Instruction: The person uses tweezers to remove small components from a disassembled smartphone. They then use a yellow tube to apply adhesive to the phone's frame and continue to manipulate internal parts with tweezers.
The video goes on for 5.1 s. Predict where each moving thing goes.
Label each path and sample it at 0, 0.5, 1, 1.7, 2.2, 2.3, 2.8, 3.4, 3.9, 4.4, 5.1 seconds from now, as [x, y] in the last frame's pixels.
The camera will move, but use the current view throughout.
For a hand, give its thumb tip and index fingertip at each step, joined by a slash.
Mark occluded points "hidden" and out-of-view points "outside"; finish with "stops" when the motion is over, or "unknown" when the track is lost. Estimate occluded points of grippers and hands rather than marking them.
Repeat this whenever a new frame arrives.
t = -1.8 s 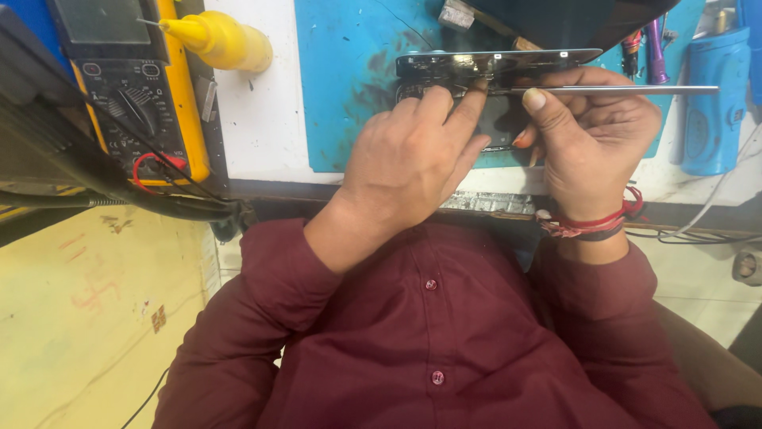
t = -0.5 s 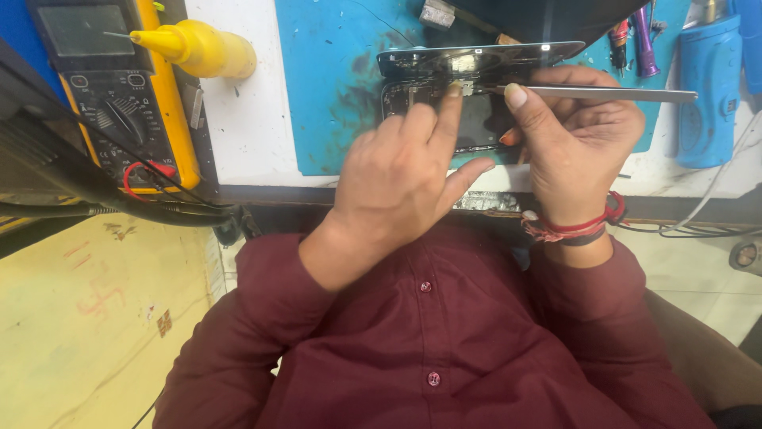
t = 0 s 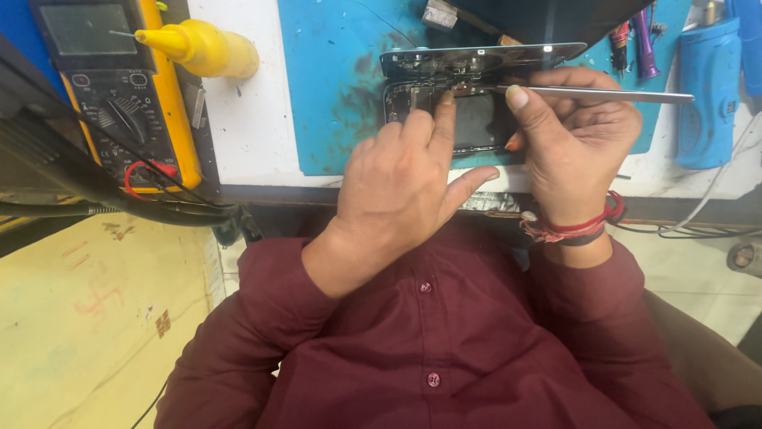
left hand: [492, 174]/[447, 94] [486, 167]/[441, 91] [490, 171]/[445, 88] [487, 168]/[437, 87] [480, 157]/[445, 82] [479, 156]/[446, 81] [479, 154]/[449, 84] [480, 151]/[448, 86] [465, 144]/[430, 90] [471, 141]/[432, 90] [471, 143]/[431, 95]

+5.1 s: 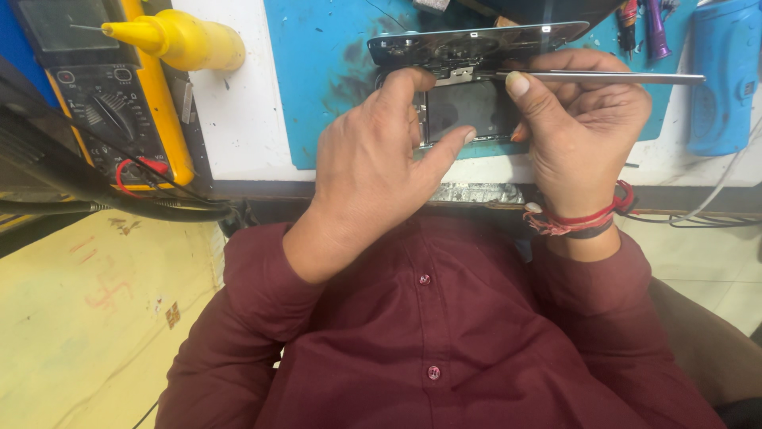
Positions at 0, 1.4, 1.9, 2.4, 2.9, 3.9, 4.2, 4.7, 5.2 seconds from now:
left hand: [467, 133]/[425, 84] [495, 162]/[456, 72] [493, 166]/[457, 72] [489, 168]/[458, 73] [490, 168]/[459, 72] [471, 143]/[441, 73] stops

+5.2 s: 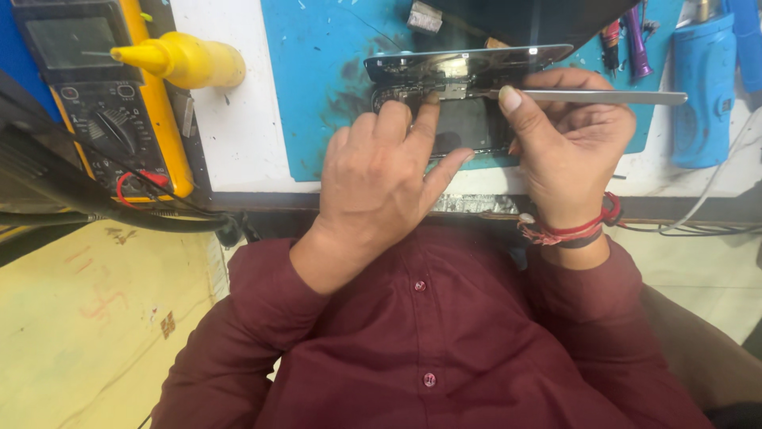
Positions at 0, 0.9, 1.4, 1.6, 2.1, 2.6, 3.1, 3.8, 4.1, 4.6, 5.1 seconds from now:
left hand: [464, 153]/[434, 93] [461, 152]/[434, 86] [458, 145]/[432, 94] [459, 144]/[431, 98] [467, 142]/[451, 88] [469, 141]/[447, 90] [470, 140]/[449, 90] stops

